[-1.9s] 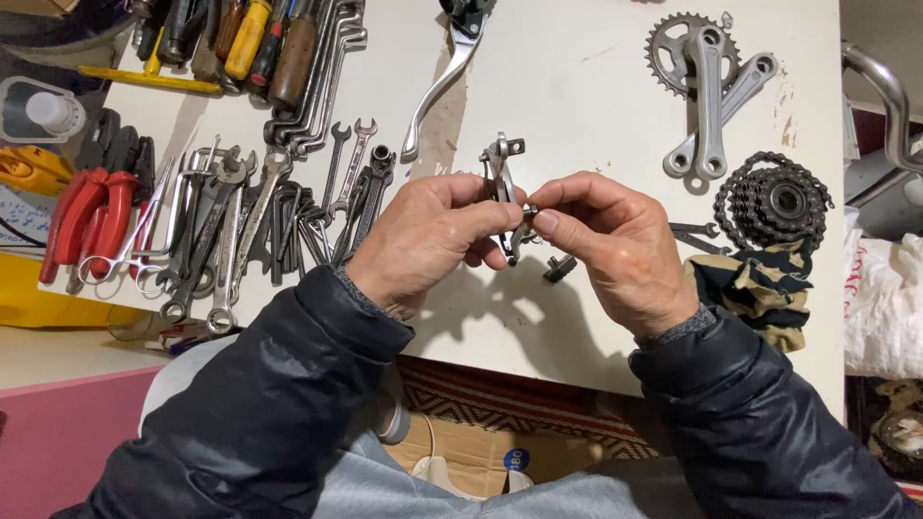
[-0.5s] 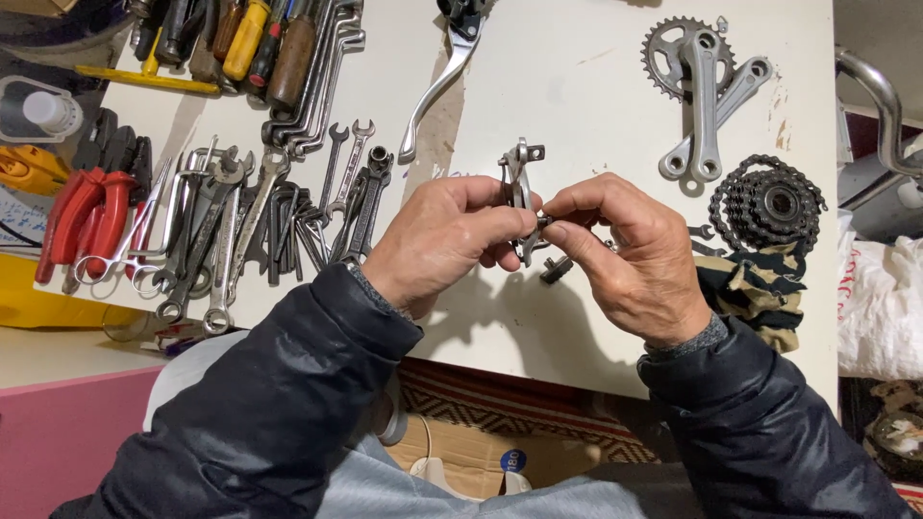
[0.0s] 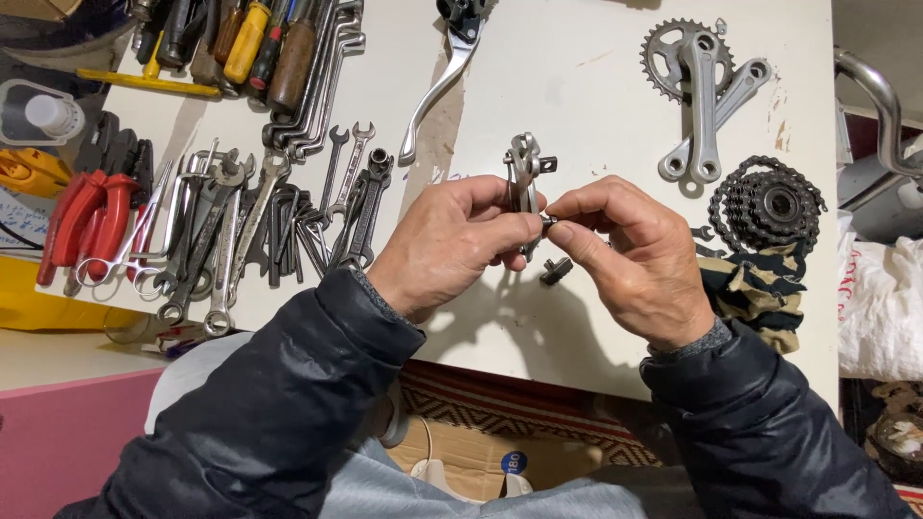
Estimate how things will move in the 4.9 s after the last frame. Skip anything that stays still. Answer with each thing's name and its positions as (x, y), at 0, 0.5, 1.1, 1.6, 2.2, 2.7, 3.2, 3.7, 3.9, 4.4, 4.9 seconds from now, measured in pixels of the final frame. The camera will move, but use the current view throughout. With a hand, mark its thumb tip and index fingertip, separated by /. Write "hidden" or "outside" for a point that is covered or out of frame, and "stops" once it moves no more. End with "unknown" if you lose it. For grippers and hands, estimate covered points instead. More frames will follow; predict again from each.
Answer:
silver bicycle brake caliper: (525, 187) (525, 185) (531, 200) (536, 199) (540, 199) (536, 191) (538, 195) (545, 195) stops
right hand: (557, 236)/(551, 219) (566, 223)/(557, 228) (563, 242)/(562, 231) (571, 249)/(568, 228) (576, 244)/(571, 223) (573, 234)/(566, 228) (579, 219)/(568, 192) (578, 206)/(557, 249) (579, 238)/(569, 215) (570, 246)/(565, 223) (573, 252)/(572, 219)

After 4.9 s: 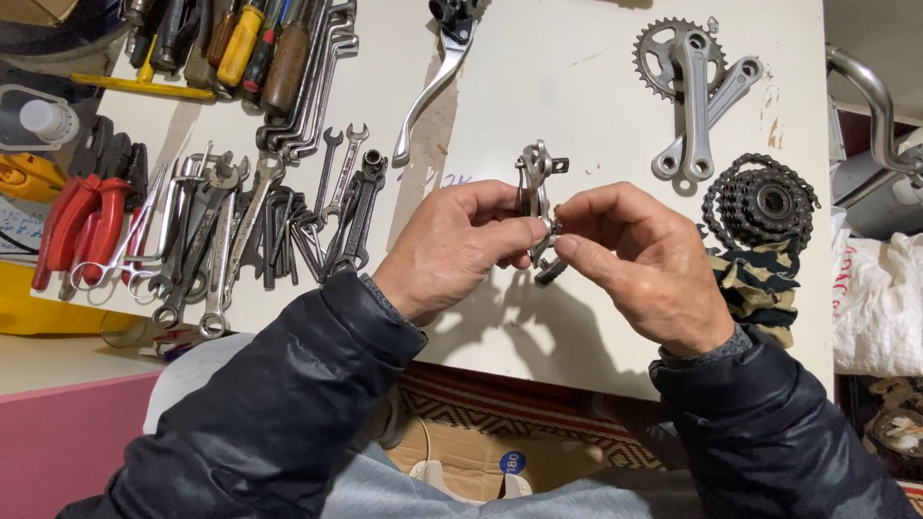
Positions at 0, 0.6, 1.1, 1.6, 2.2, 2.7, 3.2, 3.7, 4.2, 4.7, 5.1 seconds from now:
silver bicycle brake caliper: (537, 196) (538, 201) (538, 201) (543, 201) (541, 202) (546, 193) (546, 207) (482, 169) (503, 176) (517, 181) (544, 199)
left hand: (535, 230)/(546, 220) (535, 234)/(545, 217) (534, 236)/(542, 220) (537, 236)/(548, 217) (535, 236)/(547, 219) (538, 237)/(552, 205) (538, 240)/(546, 223) (480, 180)/(485, 177) (508, 194)/(510, 194) (519, 197)/(517, 199) (543, 207)/(553, 201)
right hand: (565, 254)/(564, 221) (570, 248)/(562, 225) (569, 247)/(561, 227) (573, 218)/(557, 248) (565, 236)/(558, 239) (567, 223)/(550, 234) (569, 242)/(562, 243) (647, 206)/(641, 199) (675, 235)/(674, 221) (687, 236)/(685, 231) (686, 233)/(680, 234)

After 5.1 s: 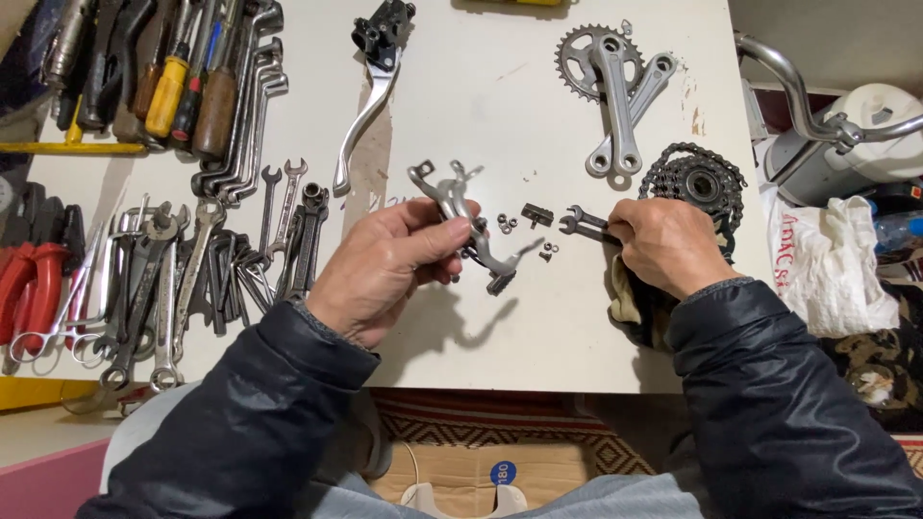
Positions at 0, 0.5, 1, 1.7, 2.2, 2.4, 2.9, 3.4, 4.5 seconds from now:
silver bicycle brake caliper: (464, 219) (486, 226) (456, 201) (130, 89) (191, 109) (279, 119) (415, 172) (420, 181) (422, 186)
small dark open-end wrench: (603, 236) (597, 240) (596, 240) (596, 240) (596, 240) (597, 236) (600, 217) (610, 154) (456, 265)
left hand: (462, 227)/(476, 219) (480, 240)/(502, 224) (456, 214)/(473, 202) (94, 101)/(138, 102) (150, 114)/(186, 105) (250, 127)/(281, 122) (403, 181)/(424, 167) (412, 200)/(432, 181) (420, 214)/(445, 189)
right hand: (622, 228)/(618, 229) (617, 227)/(617, 219) (619, 231)/(616, 219) (528, 245)/(521, 237) (608, 247)/(608, 235) (609, 246)/(608, 235) (605, 221)/(599, 206) (612, 165)/(616, 146) (515, 263)/(497, 242)

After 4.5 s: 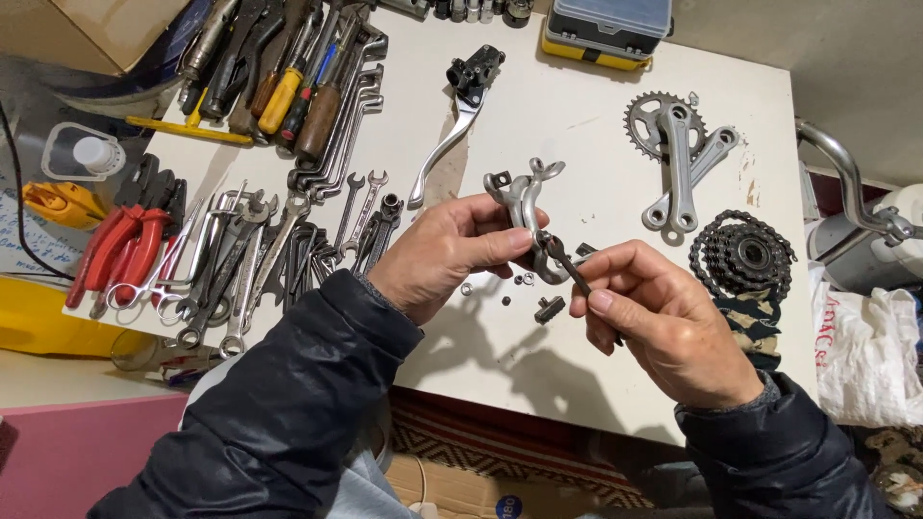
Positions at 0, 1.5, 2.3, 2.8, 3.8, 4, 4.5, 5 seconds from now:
silver bicycle brake caliper: (526, 216) (283, 139) (274, 127) (291, 132) (275, 129) (244, 122) (227, 123) (226, 123)
small dark open-end wrench: (583, 287) (618, 273) stops
left hand: (524, 240)/(542, 223) (270, 144)/(300, 144) (257, 132)/(284, 126) (277, 141)/(303, 132) (270, 141)/(284, 122) (236, 136)/(251, 121) (215, 135)/(234, 117) (213, 139)/(233, 117)
right hand: (599, 299)/(583, 277) (625, 278)/(626, 275) (349, 333)/(361, 286) (337, 316)/(329, 303) (365, 277)/(388, 260) (373, 274)/(380, 270) (363, 273)/(346, 260) (354, 260)/(333, 246)

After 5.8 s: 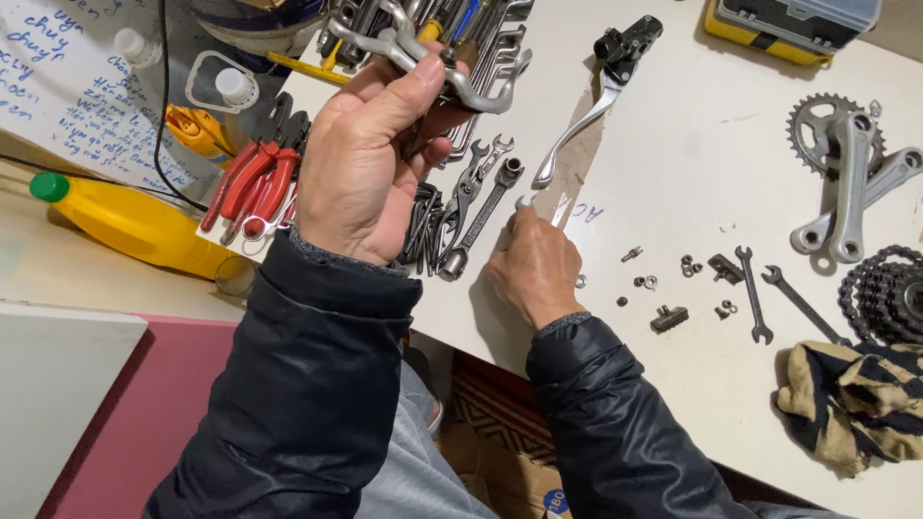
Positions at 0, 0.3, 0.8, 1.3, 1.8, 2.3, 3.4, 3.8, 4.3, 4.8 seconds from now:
silver bicycle brake caliper: (433, 61) (437, 51) (421, 45) (429, 42) (434, 42) (443, 42) (469, 61) (488, 64) (530, 78) (698, 191)
black open-end wrench: (511, 236) (500, 230) (500, 230) (500, 230) (500, 230) hidden (515, 232) (514, 235) (626, 236) (839, 297)
left hand: (422, 75)/(438, 56) (423, 64)/(439, 48) (414, 56)/(430, 39) (420, 54)/(439, 37) (421, 56)/(445, 38) (439, 64)/(456, 38) (465, 76)/(479, 51) (486, 82)/(497, 59) (525, 99)/(537, 77) (692, 232)/(704, 203)
right hand: (512, 248)/(514, 235) (489, 184)/(480, 155) (503, 149)/(503, 140) (486, 139)/(503, 140) (468, 126)/(497, 133) (471, 108)/(494, 112) (505, 244)/(537, 241) (517, 250)/(527, 254) (615, 266)/(601, 242) (767, 311)/(766, 268)

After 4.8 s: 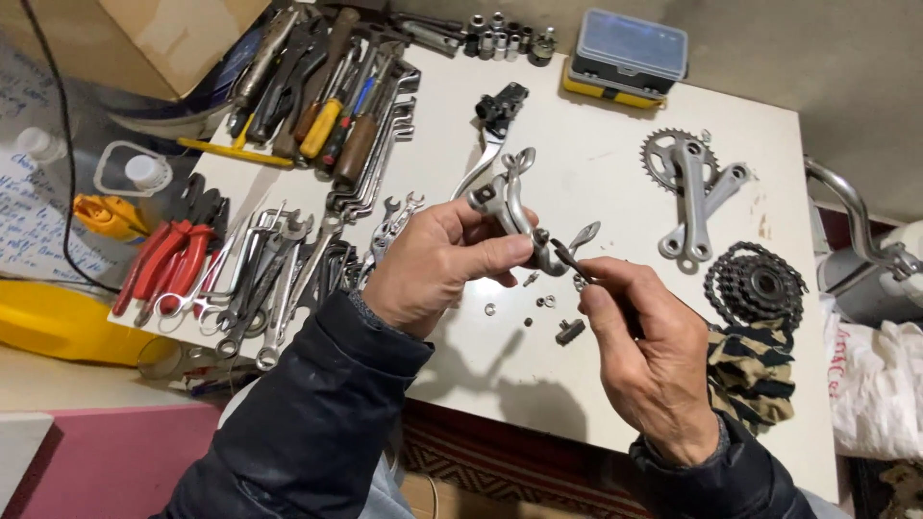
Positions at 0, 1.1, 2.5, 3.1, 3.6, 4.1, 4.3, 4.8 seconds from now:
silver bicycle brake caliper: (522, 219) (544, 225) (550, 222) (540, 214) (545, 215) (559, 224) (568, 232) (567, 229)
black open-end wrench: (580, 271) (602, 310) (626, 287) (646, 299) (663, 306) (628, 304) (630, 311) (619, 320)
left hand: (522, 248)/(532, 227) (549, 262)/(554, 238) (552, 261)/(563, 234) (544, 247)/(552, 222) (557, 252)/(564, 224) (563, 271)/(574, 241) (574, 285)/(583, 255) (566, 280)/(578, 250)
right hand: (590, 297)/(582, 266) (586, 320)/(576, 291) (608, 315)/(616, 287) (630, 315)/(627, 270) (630, 316)/(624, 280) (628, 317)/(599, 311) (631, 317)/(609, 306) (609, 322)/(586, 322)

